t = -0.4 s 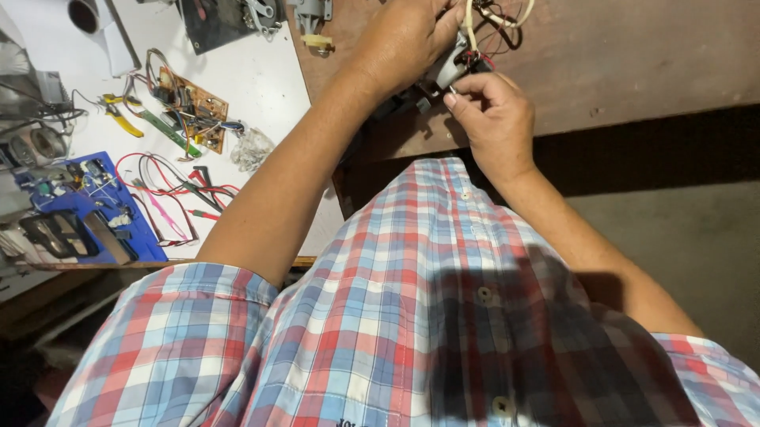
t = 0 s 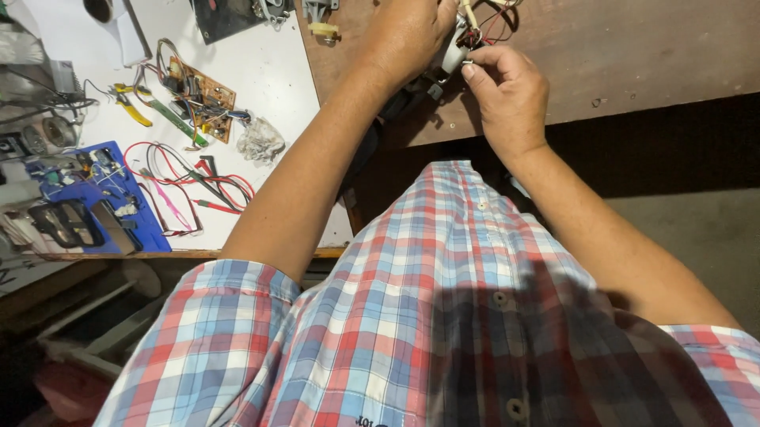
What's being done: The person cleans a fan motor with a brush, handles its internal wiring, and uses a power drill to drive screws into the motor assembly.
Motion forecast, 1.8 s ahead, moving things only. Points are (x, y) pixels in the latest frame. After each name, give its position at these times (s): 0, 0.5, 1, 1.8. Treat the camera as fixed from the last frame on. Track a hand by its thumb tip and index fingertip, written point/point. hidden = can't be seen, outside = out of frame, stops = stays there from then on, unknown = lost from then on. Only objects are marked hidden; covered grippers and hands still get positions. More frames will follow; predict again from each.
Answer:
fan motor assembly with black housing: (437, 69) (438, 74) (431, 79) (427, 82)
left hand: outside/(432, 15) outside/(436, 11) outside/(417, 16) (428, 7)/(416, 22)

